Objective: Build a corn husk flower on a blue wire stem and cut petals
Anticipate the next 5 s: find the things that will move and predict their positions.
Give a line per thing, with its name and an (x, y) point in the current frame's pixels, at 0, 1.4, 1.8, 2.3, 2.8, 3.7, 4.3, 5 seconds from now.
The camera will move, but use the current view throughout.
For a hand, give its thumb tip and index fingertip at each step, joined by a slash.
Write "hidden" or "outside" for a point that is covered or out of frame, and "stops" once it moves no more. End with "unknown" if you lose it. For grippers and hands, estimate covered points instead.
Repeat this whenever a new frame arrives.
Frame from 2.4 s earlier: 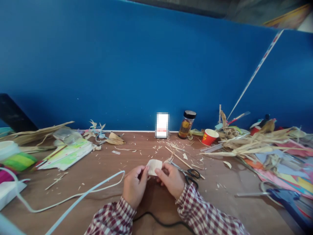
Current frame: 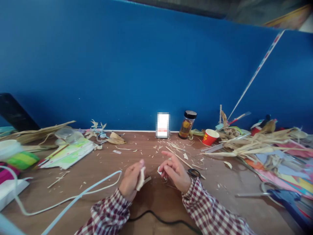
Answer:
square pale corn husk piece: (141, 179) (146, 188) (144, 181) (149, 186) (152, 181) (154, 179) (161, 174) (164, 169)
left hand: (144, 161)/(144, 172) (153, 169)/(153, 170) (147, 162)/(148, 162) (148, 166)/(147, 155) (144, 163)/(133, 148) (147, 164)/(148, 163) (160, 174)/(158, 186) (155, 177)/(158, 176)
right hand: (165, 165)/(163, 153) (170, 160)/(164, 152) (188, 148)/(191, 143) (151, 182)/(152, 180) (155, 174)/(157, 176) (154, 177)/(157, 177) (158, 169)/(159, 172) (163, 163)/(162, 168)

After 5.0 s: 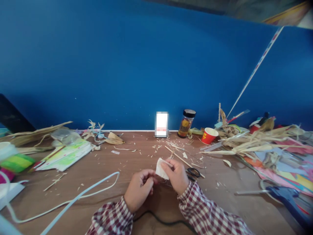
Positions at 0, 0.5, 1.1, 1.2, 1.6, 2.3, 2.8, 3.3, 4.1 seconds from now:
square pale corn husk piece: (162, 168) (161, 170) (160, 169) (161, 171) (153, 162) (152, 163) (152, 165) (152, 166) (151, 167)
left hand: (154, 177)/(157, 176) (158, 179)/(161, 179) (156, 176)/(158, 179) (155, 174)/(157, 179) (150, 170)/(153, 170) (153, 170)/(154, 170) (153, 170)/(152, 171) (154, 169)/(146, 166) (155, 171)/(150, 163)
right hand: (162, 163)/(160, 167) (162, 163)/(162, 170) (165, 159)/(162, 165) (169, 156)/(164, 160) (156, 169)/(157, 165) (157, 167)/(158, 170) (157, 167)/(158, 169) (157, 168)/(162, 166) (158, 168)/(162, 165)

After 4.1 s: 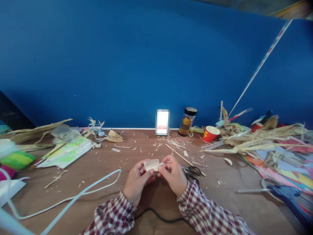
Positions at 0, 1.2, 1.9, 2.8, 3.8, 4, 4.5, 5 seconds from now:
square pale corn husk piece: (152, 165) (154, 167) (155, 165) (153, 166) (158, 176) stops
left hand: (156, 169)/(151, 161) (157, 172)/(152, 162) (157, 170)/(154, 163) (153, 167)/(148, 157) (155, 170)/(152, 161) (159, 176)/(155, 166) (155, 172)/(157, 168) (155, 172)/(157, 175)
right hand: (159, 166)/(163, 163) (156, 168)/(161, 166) (158, 166)/(163, 164) (157, 169)/(160, 160) (158, 170)/(157, 170) (158, 169)/(159, 171) stops

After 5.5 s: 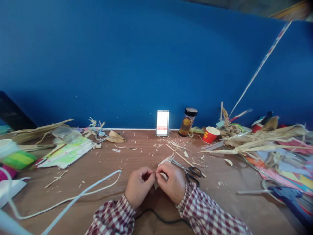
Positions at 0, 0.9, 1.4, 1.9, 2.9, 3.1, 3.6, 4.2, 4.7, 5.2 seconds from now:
square pale corn husk piece: (158, 180) (159, 175) (158, 175) (163, 170) (158, 171) (156, 173) (155, 177) (155, 162) stops
narrow pale corn husk strip: hidden hidden hidden (147, 168) (144, 162) stops
left hand: (155, 174)/(155, 180) (154, 169)/(153, 175) (153, 168)/(152, 174) (148, 163)/(147, 167) (156, 171)/(156, 169) (155, 169)/(154, 169) stops
right hand: (159, 174)/(158, 176) (160, 166)/(161, 172) (160, 166)/(161, 173) (163, 162)/(163, 168) (160, 165)/(160, 167) (159, 167)/(160, 168) (158, 172)/(156, 164) (165, 159)/(163, 156) (159, 166)/(160, 167) (158, 166)/(160, 166)

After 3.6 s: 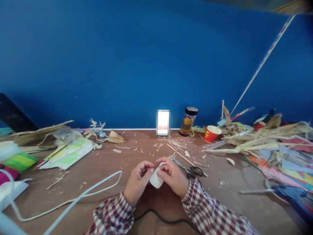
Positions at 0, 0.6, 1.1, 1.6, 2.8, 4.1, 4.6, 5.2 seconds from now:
square pale corn husk piece: (156, 178) (156, 162) (156, 163) (155, 164) (158, 165) (156, 168) stops
left hand: (155, 168)/(155, 167) (154, 167)/(152, 167) (155, 168)/(155, 169) (155, 168)/(154, 169) (158, 169)/(153, 161) (159, 174)/(153, 160) (156, 170)/(151, 160) (159, 172)/(154, 162)
right hand: (159, 173)/(157, 164) (166, 159)/(164, 156) (160, 166)/(161, 167) (159, 166)/(161, 166) (162, 165)/(169, 164) (159, 168)/(165, 164) (160, 167)/(166, 163) (159, 169)/(164, 165)

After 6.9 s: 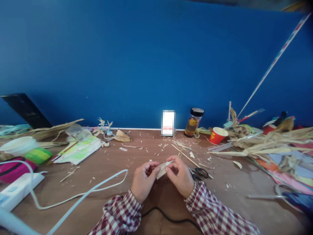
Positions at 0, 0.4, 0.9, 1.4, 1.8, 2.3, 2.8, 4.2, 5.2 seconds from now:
square pale corn husk piece: (162, 169) (159, 167) (161, 169) (160, 168) (159, 168) (162, 166) (163, 167) (163, 173) (166, 182)
left hand: (161, 168)/(160, 164) (159, 165)/(157, 162) (161, 166)/(159, 163) (162, 167)/(159, 162) (164, 172)/(159, 162) (161, 170)/(158, 161) (162, 171)/(159, 162) (161, 169)/(164, 165) (164, 171)/(163, 174)
right hand: (166, 167)/(167, 162) (169, 164)/(165, 157) (166, 169)/(163, 160) (165, 168)/(166, 159) (165, 169)/(166, 159) (165, 168)/(169, 158) (165, 171)/(166, 160) (167, 168)/(165, 169) (166, 174)/(166, 176)

